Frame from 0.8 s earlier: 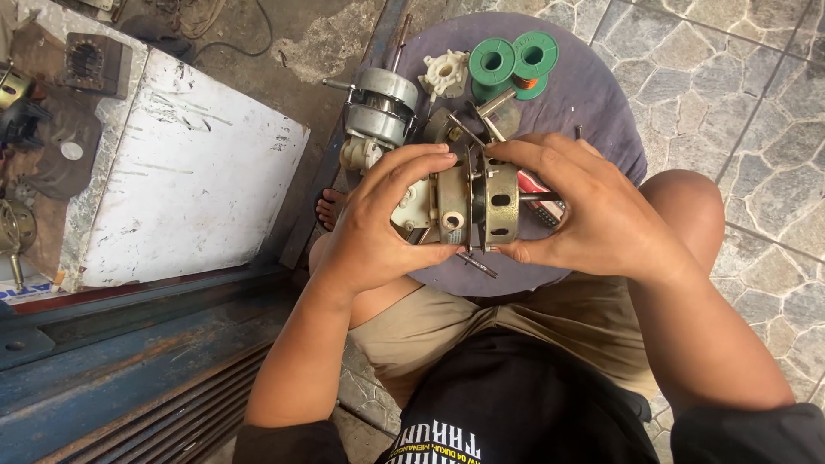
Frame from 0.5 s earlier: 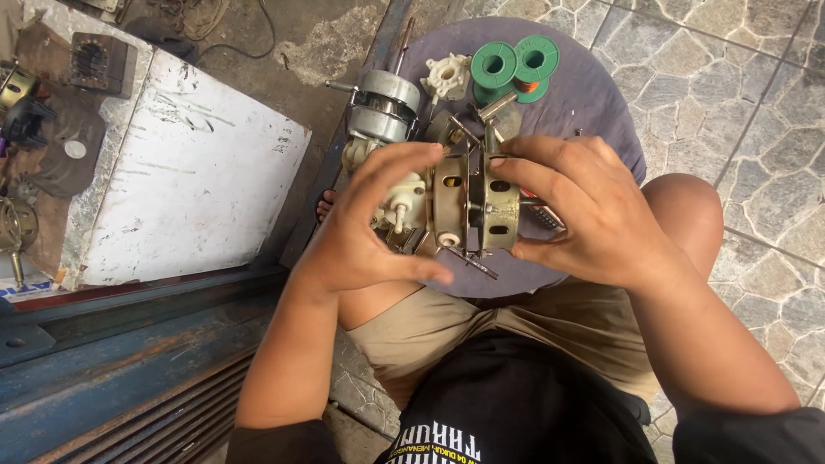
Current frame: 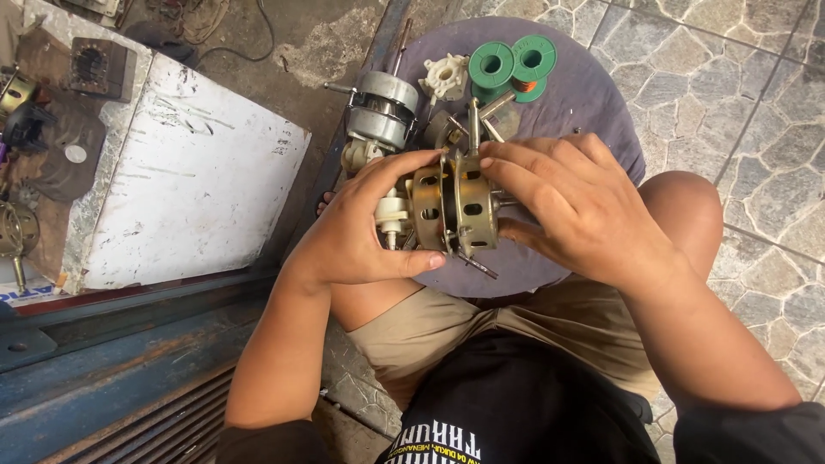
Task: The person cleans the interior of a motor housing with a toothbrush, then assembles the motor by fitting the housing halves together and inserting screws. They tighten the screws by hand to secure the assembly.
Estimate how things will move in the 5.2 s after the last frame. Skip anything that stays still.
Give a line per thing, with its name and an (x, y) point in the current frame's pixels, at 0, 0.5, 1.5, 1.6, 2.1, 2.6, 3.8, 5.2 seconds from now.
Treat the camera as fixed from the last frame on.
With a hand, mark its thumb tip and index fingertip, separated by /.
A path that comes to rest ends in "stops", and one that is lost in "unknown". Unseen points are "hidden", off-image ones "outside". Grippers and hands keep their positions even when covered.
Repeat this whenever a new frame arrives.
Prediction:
brass-colored fan motor assembly: (451, 206) (426, 202) (426, 189) (426, 181) (421, 167) (432, 172) (489, 177) (494, 183)
left hand: (435, 266)/(433, 156) (405, 260)/(399, 155) (423, 227)/(418, 143) (425, 225)/(411, 139) (428, 211)/(398, 133) (447, 214)/(414, 135) (498, 209)/(482, 137) (506, 210)/(491, 142)
right hand: (490, 221)/(490, 158) (467, 275)/(490, 110) (485, 241)/(493, 127) (494, 224)/(505, 103) (540, 143)/(534, 136) (537, 152)/(527, 143) (558, 121)/(559, 116) (495, 146)/(498, 133)

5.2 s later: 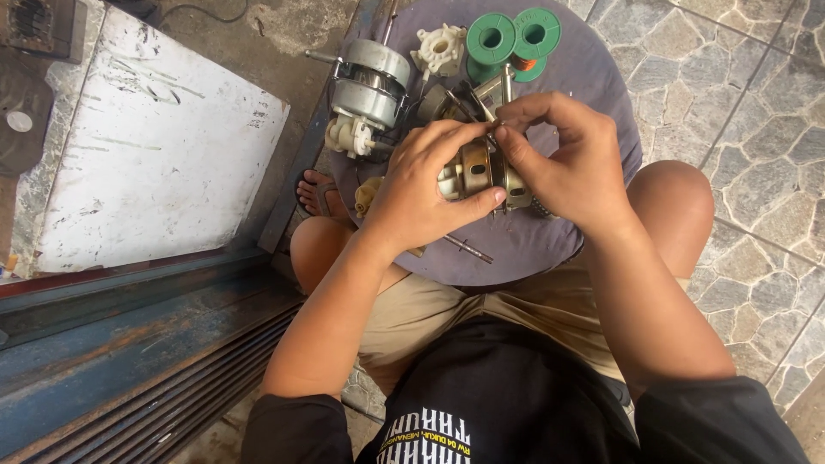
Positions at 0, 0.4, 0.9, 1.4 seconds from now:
small metal screw: (494, 125) (491, 123) (489, 126) (475, 134)
left hand: (503, 201)/(489, 129) (505, 199)/(480, 122) (483, 147)/(485, 127) (468, 139)/(471, 126)
right hand: (493, 133)/(497, 119) (490, 134)/(499, 117) (483, 134)/(497, 121) (480, 137)/(484, 132)

